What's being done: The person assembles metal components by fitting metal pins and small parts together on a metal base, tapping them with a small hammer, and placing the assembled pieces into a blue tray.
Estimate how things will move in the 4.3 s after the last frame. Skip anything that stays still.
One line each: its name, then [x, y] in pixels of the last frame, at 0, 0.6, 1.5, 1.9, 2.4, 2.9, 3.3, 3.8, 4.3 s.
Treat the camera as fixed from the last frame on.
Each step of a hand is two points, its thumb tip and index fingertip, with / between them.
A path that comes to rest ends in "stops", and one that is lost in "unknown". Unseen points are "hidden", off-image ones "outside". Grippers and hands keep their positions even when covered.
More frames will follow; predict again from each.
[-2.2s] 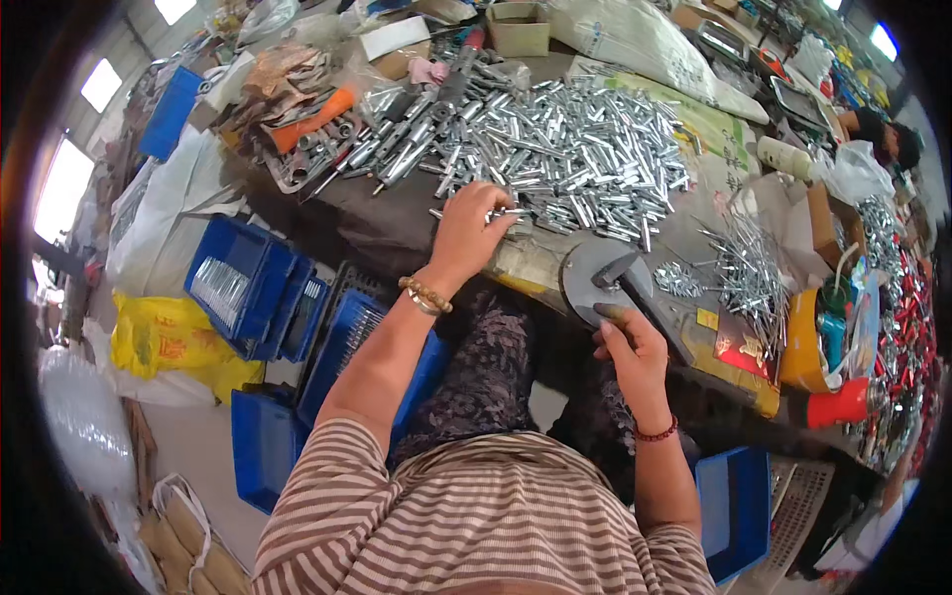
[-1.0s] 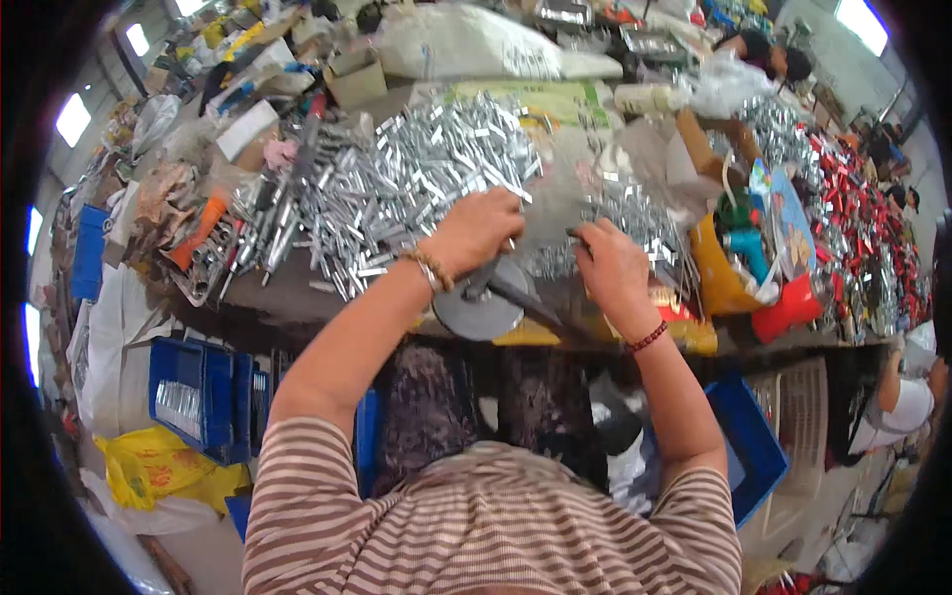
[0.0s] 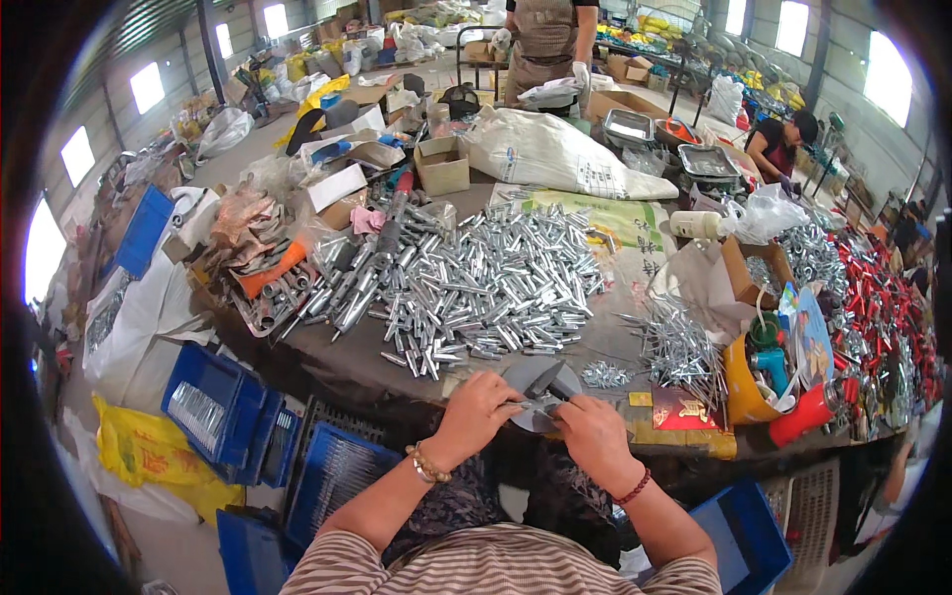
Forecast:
right hand: [563, 423]/[561, 419] [560, 420]/[560, 414] [558, 415]/[558, 407] [555, 414]/[551, 408] [645, 377]/[648, 367] [634, 376]/[639, 368] [619, 383]/[632, 375] [543, 399]/[539, 361] [540, 401]/[526, 372]

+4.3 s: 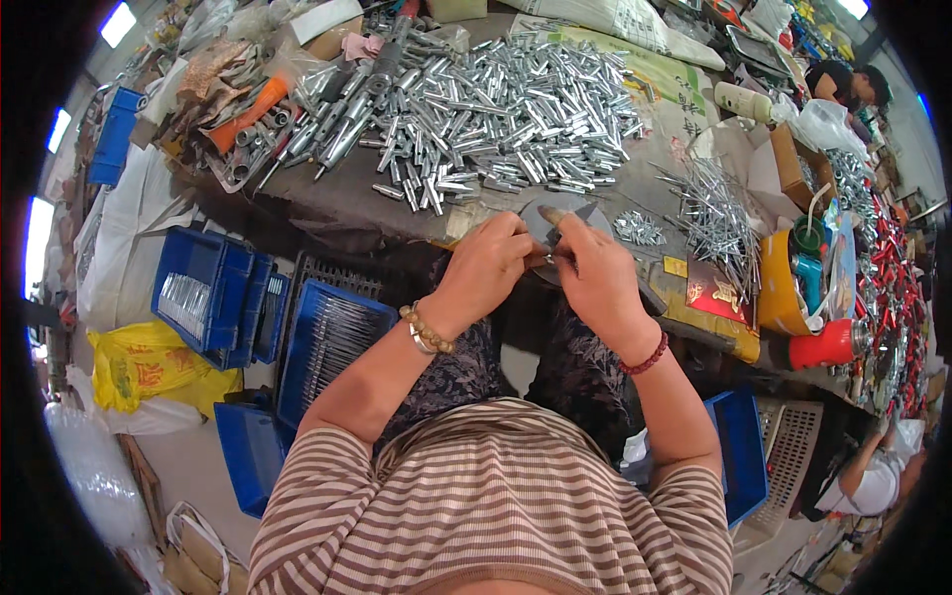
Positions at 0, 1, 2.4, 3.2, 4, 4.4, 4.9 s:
small hammer: [577, 217] [587, 266] [601, 236] stops
silver metal sleeve: [541, 257] [540, 254] [526, 259] [327, 348] hidden hidden hidden
thin metal pin: [556, 260] [569, 265] [531, 307] [344, 354] hidden hidden hidden
silver metal sleeve: hidden hidden hidden hidden [426, 206] [459, 196] [541, 247]
left hand: [528, 257]/[533, 247] [535, 261]/[539, 248] [527, 284]/[509, 245] [333, 345]/[321, 346] [439, 215]/[419, 182] [456, 213]/[463, 191] [530, 259]/[536, 244]
right hand: [564, 256]/[551, 217] [618, 307]/[606, 280] [534, 332]/[539, 318] [604, 272]/[602, 252] [579, 300]/[573, 286] [674, 242]/[685, 237] [636, 257]/[638, 250]

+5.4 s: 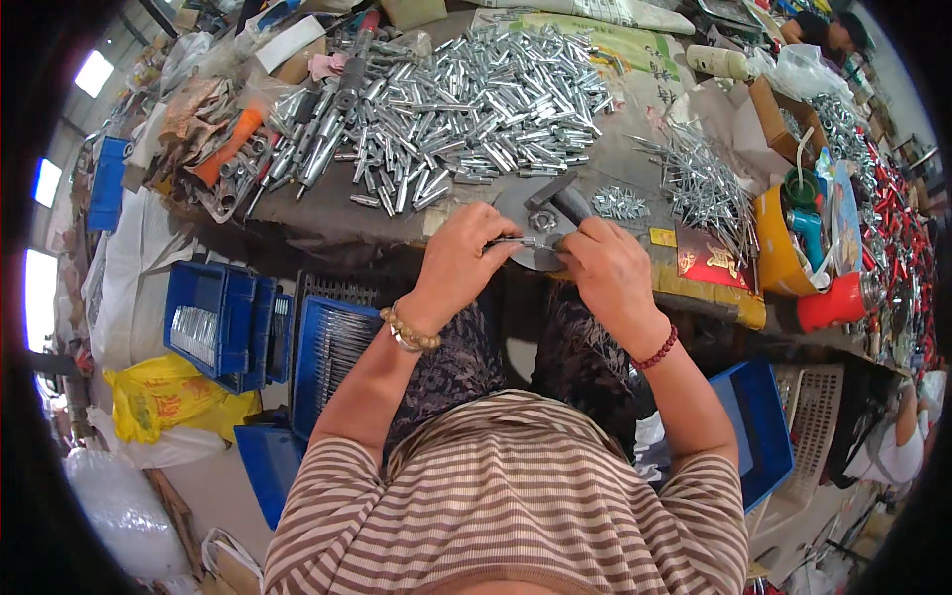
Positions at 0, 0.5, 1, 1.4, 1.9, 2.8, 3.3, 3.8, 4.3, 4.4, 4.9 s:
small hammer: [571, 207] [571, 207] [571, 207] [571, 207] [571, 207] [571, 207] [571, 207] [571, 207] [582, 213] [585, 212] [568, 257]
right hand: [567, 257]/[572, 253] [564, 254]/[570, 243] [557, 256]/[561, 245] [657, 210]/[662, 203] [656, 221]/[658, 212] [620, 223]/[632, 221] [545, 247]/[550, 233] [546, 247]/[552, 237] [600, 238]/[598, 219] [607, 241]/[605, 221] [600, 299]/[586, 269]

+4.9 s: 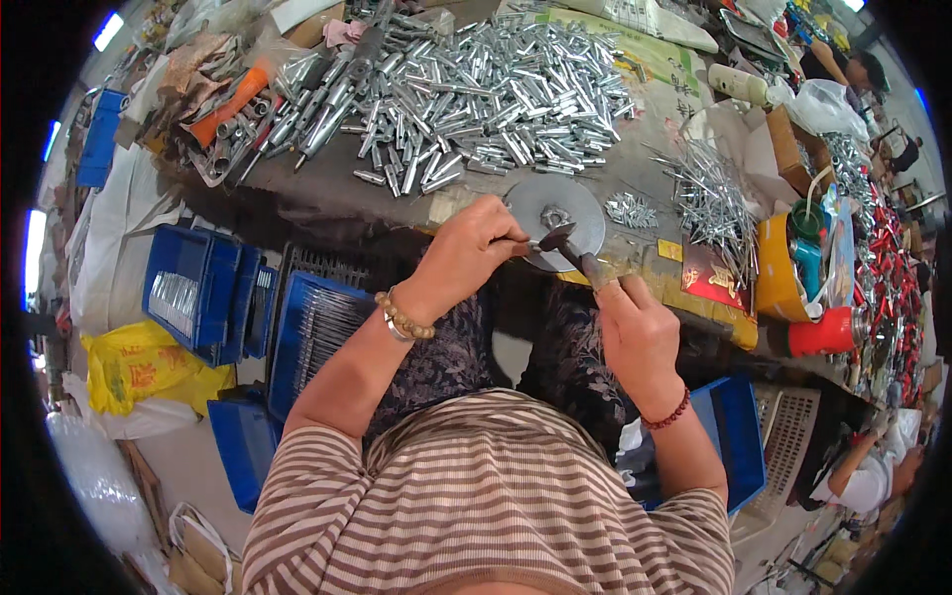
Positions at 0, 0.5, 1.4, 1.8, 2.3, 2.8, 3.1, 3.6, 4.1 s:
small hammer: [579, 259] [584, 224] stops
silver metal sleeve: [530, 244] [531, 244] [472, 238] [327, 336] [313, 337] hidden hidden hidden hidden
thin metal pin: [562, 254] [559, 261] [488, 298] [350, 348] [333, 346] hidden hidden hidden hidden
silver metal sleeve: hidden hidden hidden hidden hidden hidden [440, 179] [488, 206] [508, 226]
left hand: [519, 247]/[519, 237] [520, 251]/[520, 240] [478, 264]/[458, 229] [339, 339]/[324, 333] [322, 336]/[308, 336] [406, 211]/[399, 197] [439, 191]/[436, 176] [491, 206]/[492, 179] [506, 230]/[507, 217]
right hand: [605, 305]/[596, 274] [583, 274]/[588, 263] [560, 293]/[560, 266] [594, 254]/[593, 233] [595, 253]/[593, 234] [576, 268]/[576, 258] [596, 283]/[598, 267] [717, 240]/[719, 232] [696, 247]/[698, 243]

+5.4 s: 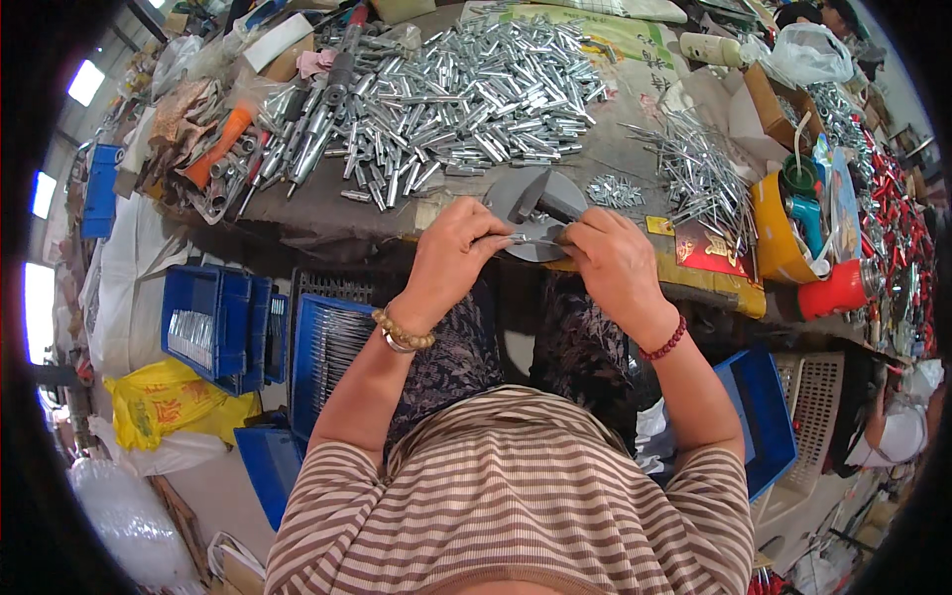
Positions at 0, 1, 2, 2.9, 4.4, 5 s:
small hammer: [559, 207] [559, 207] [559, 207] [569, 225] [567, 204] [567, 204]
silver metal sleeve: [512, 238] [509, 241] [515, 236] [516, 235] [513, 240] [430, 252]
thin metal pin: [544, 242] [550, 246] [531, 239] [559, 245] [536, 278] [458, 302]
left hand: [504, 243]/[504, 231] [499, 245]/[500, 234] [500, 240]/[502, 232] [507, 243]/[505, 231] [504, 248]/[499, 221] [434, 273]/[412, 247]
right hand: [573, 248]/[570, 242] [650, 210]/[650, 202] [542, 234]/[538, 232] [597, 262]/[586, 229] [546, 302]/[562, 284] [563, 271]/[565, 239]

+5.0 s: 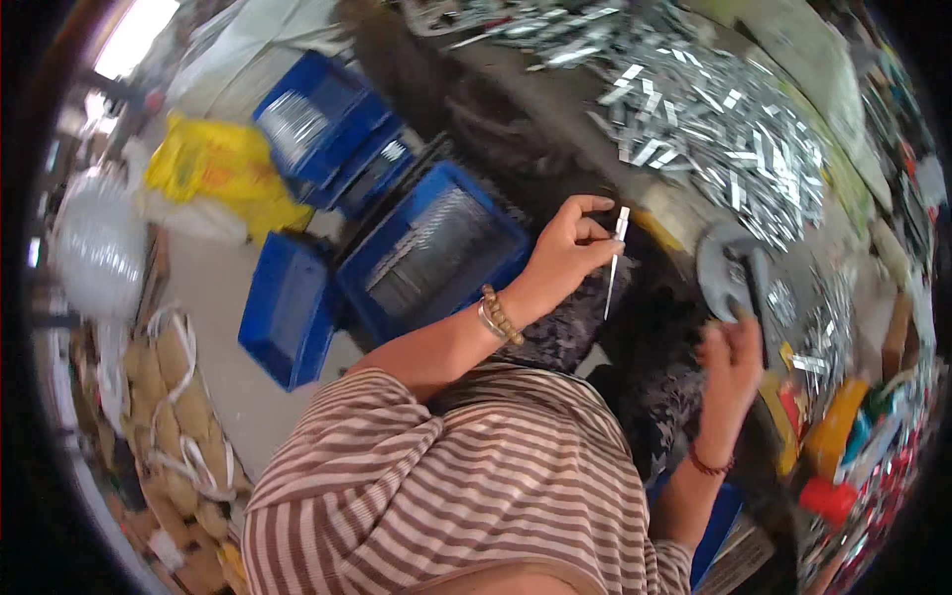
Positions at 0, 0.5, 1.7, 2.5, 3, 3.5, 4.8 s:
silver metal sleeve: [620, 226] [407, 245] hidden hidden hidden hidden hidden
thin metal pin: [611, 286] [422, 264] hidden hidden hidden hidden hidden
silver metal sleeve: hidden hidden [617, 134] [682, 255] [685, 261] [684, 258] [687, 270]
thin metal pin: hidden hidden hidden hidden [748, 295] hidden [710, 297]
left hand: [614, 248]/[603, 208] [418, 249]/[403, 241] [634, 146]/[624, 134] [683, 263]/[683, 253] [681, 264]/[684, 253] [684, 266]/[682, 254] [680, 270]/[686, 262]
right hand: [710, 330]/[726, 306] [731, 318]/[736, 300] [732, 349]/[737, 339] [781, 354]/[786, 344] [757, 324]/[755, 315] [712, 311]/[714, 304] [728, 308]/[738, 302]

